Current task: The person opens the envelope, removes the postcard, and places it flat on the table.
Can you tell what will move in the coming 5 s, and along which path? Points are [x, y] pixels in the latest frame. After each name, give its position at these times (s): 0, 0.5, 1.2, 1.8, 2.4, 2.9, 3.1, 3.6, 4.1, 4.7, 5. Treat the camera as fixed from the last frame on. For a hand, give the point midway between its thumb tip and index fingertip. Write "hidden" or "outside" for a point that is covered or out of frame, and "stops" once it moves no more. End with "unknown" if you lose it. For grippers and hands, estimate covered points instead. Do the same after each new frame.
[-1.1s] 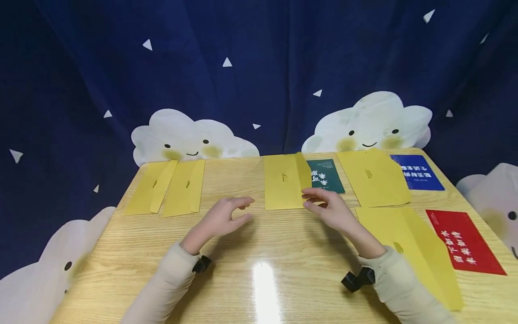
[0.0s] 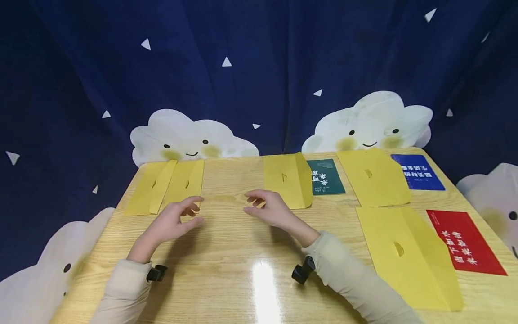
yellow envelope: [185, 184] [185, 184] [185, 184] [187, 184] [190, 185] [191, 188] [193, 189] [196, 193] [200, 197] [205, 202] [207, 206]
left hand: [206, 209] [182, 201] [174, 198] [178, 202] [181, 204] [183, 207] [183, 208] [188, 212] [193, 217] [198, 222] [200, 227]
right hand: [246, 202] [222, 200] [205, 199] [198, 208] [201, 207] [204, 209] [205, 210] [210, 213] [215, 218] [222, 224] [225, 228]

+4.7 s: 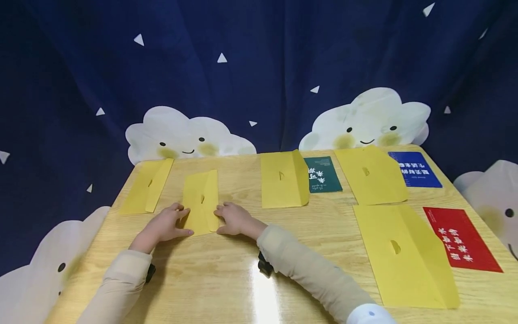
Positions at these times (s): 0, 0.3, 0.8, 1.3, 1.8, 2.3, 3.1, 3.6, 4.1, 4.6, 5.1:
yellow envelope: [201, 201] [203, 205] [207, 208] [207, 208] [209, 212] [216, 221] [224, 231] [229, 237] [235, 244] [243, 251] [255, 256]
left hand: [194, 220] [196, 225] [200, 230] [198, 222] [203, 216] [209, 225] [217, 235] [219, 240] [224, 248] [231, 255] [243, 260]
right hand: [218, 222] [222, 226] [226, 228] [218, 214] [221, 219] [229, 228] [240, 238] [245, 243] [251, 250] [259, 256] [272, 262]

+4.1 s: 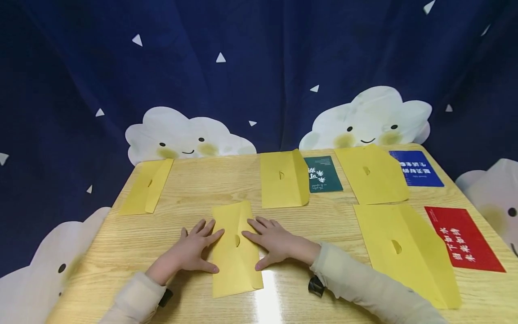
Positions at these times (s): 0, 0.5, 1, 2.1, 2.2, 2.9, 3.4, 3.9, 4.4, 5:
yellow envelope: [235, 245] [242, 252] [255, 257] [286, 257] [289, 257] [291, 251] stops
left hand: [224, 249] [231, 255] [242, 260] [274, 258] [275, 258] [282, 251] [294, 244] [300, 247] [297, 245] [294, 246]
right hand: [250, 250] [259, 257] [272, 262] unknown

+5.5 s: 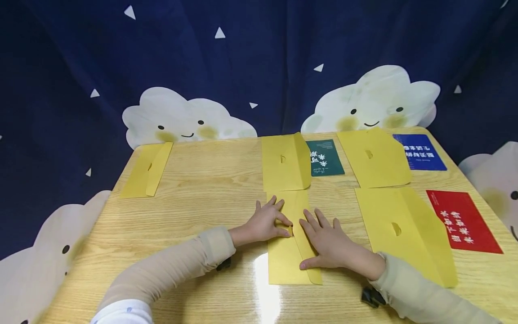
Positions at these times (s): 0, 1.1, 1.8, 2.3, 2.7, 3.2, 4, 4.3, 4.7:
red postcard: hidden [305, 229] [305, 229] [305, 229] [305, 229] [305, 229] [309, 238] [311, 240] [314, 239]
left hand: [293, 231] [294, 232] [294, 232] [296, 233] [296, 225] [302, 216] stops
right hand: [302, 241] [307, 240] [321, 242] [322, 243] [322, 243] [320, 242] [317, 245] [319, 244] [323, 244]

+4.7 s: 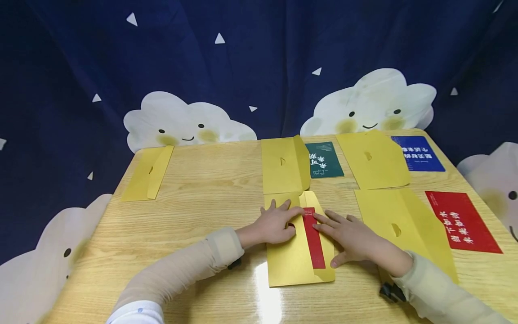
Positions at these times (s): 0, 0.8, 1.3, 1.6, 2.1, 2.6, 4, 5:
yellow envelope: [293, 238] [291, 238] [290, 239] [289, 239] [287, 240] [285, 239] [280, 239] [286, 241]
red postcard: [313, 238] [313, 242] [318, 239] [322, 239] [328, 239] [335, 237] [343, 234] [337, 231]
left hand: [302, 218] [301, 219] [301, 221] [301, 221] [299, 222] [296, 222] [288, 223] [255, 212]
right hand: [323, 245] [310, 246] [321, 246] [325, 248] [332, 248] [338, 246] [347, 242] [327, 203]

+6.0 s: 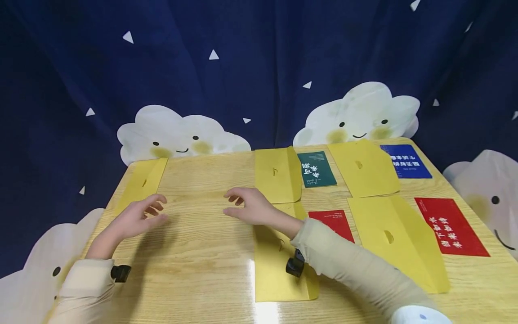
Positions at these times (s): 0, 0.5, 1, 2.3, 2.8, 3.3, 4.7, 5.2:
yellow envelope: [142, 184] [142, 184] [142, 184] [158, 189] [165, 191] [168, 192] [188, 195] [197, 196]
left hand: [170, 210] [135, 202] [135, 200] [147, 208] [153, 209] [162, 206] [183, 211] [192, 213]
right hand: [226, 204] [197, 204] [173, 209] [171, 226] [172, 232] [175, 232] [199, 235] [205, 235]

